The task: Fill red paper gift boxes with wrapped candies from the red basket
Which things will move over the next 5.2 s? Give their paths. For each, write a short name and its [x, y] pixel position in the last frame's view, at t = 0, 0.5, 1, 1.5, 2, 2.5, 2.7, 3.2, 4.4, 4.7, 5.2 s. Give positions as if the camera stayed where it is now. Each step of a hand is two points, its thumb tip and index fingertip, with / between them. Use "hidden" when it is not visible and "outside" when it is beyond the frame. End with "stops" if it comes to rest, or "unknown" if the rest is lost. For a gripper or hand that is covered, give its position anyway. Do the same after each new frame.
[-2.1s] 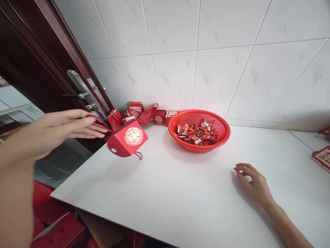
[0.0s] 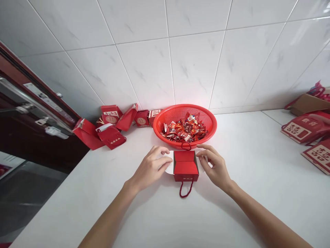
red paper gift box with cord handles: [186, 167] [185, 167] [184, 172] [188, 174] [185, 169] [183, 173] [183, 175] [180, 177] [179, 166] stops
left hand: [166, 160]/[171, 165] [179, 165]/[176, 172] [182, 173]/[183, 166] [188, 193]/[193, 190] [183, 181]/[188, 187] [181, 190]/[189, 162] [179, 191]/[186, 164] [180, 199]/[184, 163] [174, 137]/[177, 137] [172, 122]/[176, 122] [182, 124]/[180, 123]
right hand: [202, 155]/[197, 158] [203, 159]/[197, 161] [202, 162]/[197, 166] [202, 161]/[198, 164] [196, 166]/[194, 164] [194, 174]/[191, 168] [193, 175]/[191, 170] [192, 177]/[185, 160] [203, 139]/[200, 138] [200, 140]/[195, 141] [201, 140]/[196, 141]

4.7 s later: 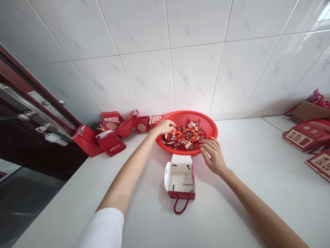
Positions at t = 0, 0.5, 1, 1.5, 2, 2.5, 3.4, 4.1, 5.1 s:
left hand: [173, 128]/[176, 128] [183, 131]/[180, 130] [184, 137]/[180, 133] [184, 132]/[184, 129] [176, 131]/[179, 128] [182, 139]/[183, 135] [180, 144]/[184, 137] [184, 143]/[183, 139] [183, 128]/[182, 127]
right hand: [201, 148]/[196, 149] [202, 148]/[197, 150] [202, 148]/[197, 150] [202, 148]/[198, 150] [202, 151]/[197, 150] [202, 151]/[197, 149] [202, 151]/[196, 149] [202, 150]/[197, 150] [193, 134]/[192, 130]

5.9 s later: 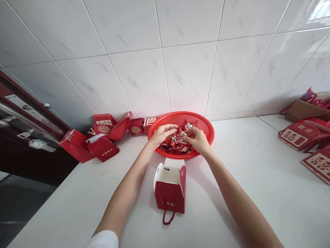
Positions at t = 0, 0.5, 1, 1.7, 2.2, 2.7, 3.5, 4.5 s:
bunch of red wrapped candies: [184, 134] [184, 136] [184, 136] [185, 135] [187, 133] [192, 127] stops
left hand: [176, 130]/[178, 127] [176, 141]/[173, 145] [174, 137]/[175, 137] [170, 130]/[174, 128] [173, 137]/[177, 136] [168, 137]/[170, 136] [182, 130]/[182, 127] [180, 132]/[183, 123]
right hand: [183, 137]/[185, 134] [184, 139]/[186, 135] [183, 139]/[185, 135] [185, 137]/[184, 134] [187, 136]/[187, 132] [191, 127]/[194, 127] [191, 127]/[194, 125] [192, 124]/[194, 124]

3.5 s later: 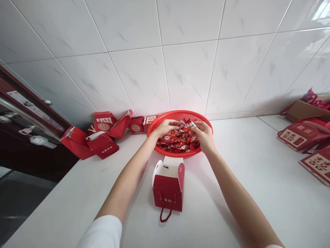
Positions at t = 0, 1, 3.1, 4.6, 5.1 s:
right hand: [190, 125]/[193, 124] [191, 123]/[193, 123] [191, 124]/[194, 125] [191, 124]/[194, 125] [186, 128]/[187, 127]

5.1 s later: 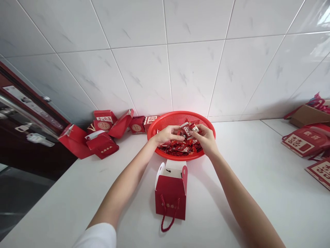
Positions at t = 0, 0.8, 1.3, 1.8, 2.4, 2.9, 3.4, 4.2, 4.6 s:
red paper gift box with cord handles: [171, 190] [171, 190] [171, 190] [171, 190] [171, 190] [171, 190] [171, 190] [171, 190] [170, 204]
bunch of red wrapped candies: [190, 129] [188, 128] [189, 129] [192, 127] [194, 125] [209, 121] [209, 121] [199, 122] [189, 135]
red candy packet with white label: hidden hidden hidden hidden hidden [164, 125] [163, 125] [165, 141] [167, 196]
left hand: [187, 139]/[189, 132] [185, 128]/[184, 133] [186, 129]/[186, 132] [172, 128]/[172, 130] [171, 142]/[172, 136] [167, 127]/[167, 119] [166, 126]/[165, 119] [167, 139]/[167, 133] [171, 197]/[175, 195]
right hand: [189, 130]/[191, 129] [188, 128]/[189, 130] [187, 131]/[189, 130] [190, 130]/[192, 128] [192, 127]/[194, 127] [204, 122]/[207, 123] [206, 123]/[208, 123] [197, 126]/[198, 123] [192, 140]/[190, 134]

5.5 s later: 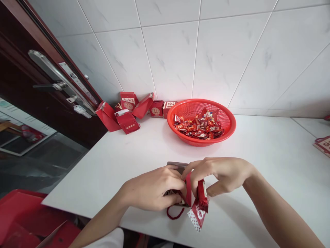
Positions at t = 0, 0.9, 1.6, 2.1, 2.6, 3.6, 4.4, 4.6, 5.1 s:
red paper gift box with cord handles: [181, 185] [185, 193] [183, 189] [187, 185] [189, 185] [192, 192] [193, 186] [194, 187] [195, 190]
bunch of red wrapped candies: [200, 205] [213, 225] [210, 219] [212, 212] [218, 197] [192, 185] [193, 182] [194, 183] [192, 192]
red candy packet with white label: [173, 193] hidden hidden hidden [185, 184] hidden hidden hidden hidden
left hand: [183, 200]/[188, 209] [178, 184]/[179, 191] [173, 184]/[173, 196] [183, 197]/[186, 197] [183, 180]/[192, 175] [187, 194]/[189, 188] [181, 188]/[178, 194] [183, 186]/[178, 188] [183, 191]/[177, 193]
right hand: [206, 198]/[199, 203] [218, 217]/[206, 226] [217, 213]/[208, 221] [222, 205]/[211, 214] [225, 198]/[215, 193] [200, 185]/[193, 189] [200, 186]/[199, 187] [203, 192]/[206, 189] [207, 201]/[211, 194]

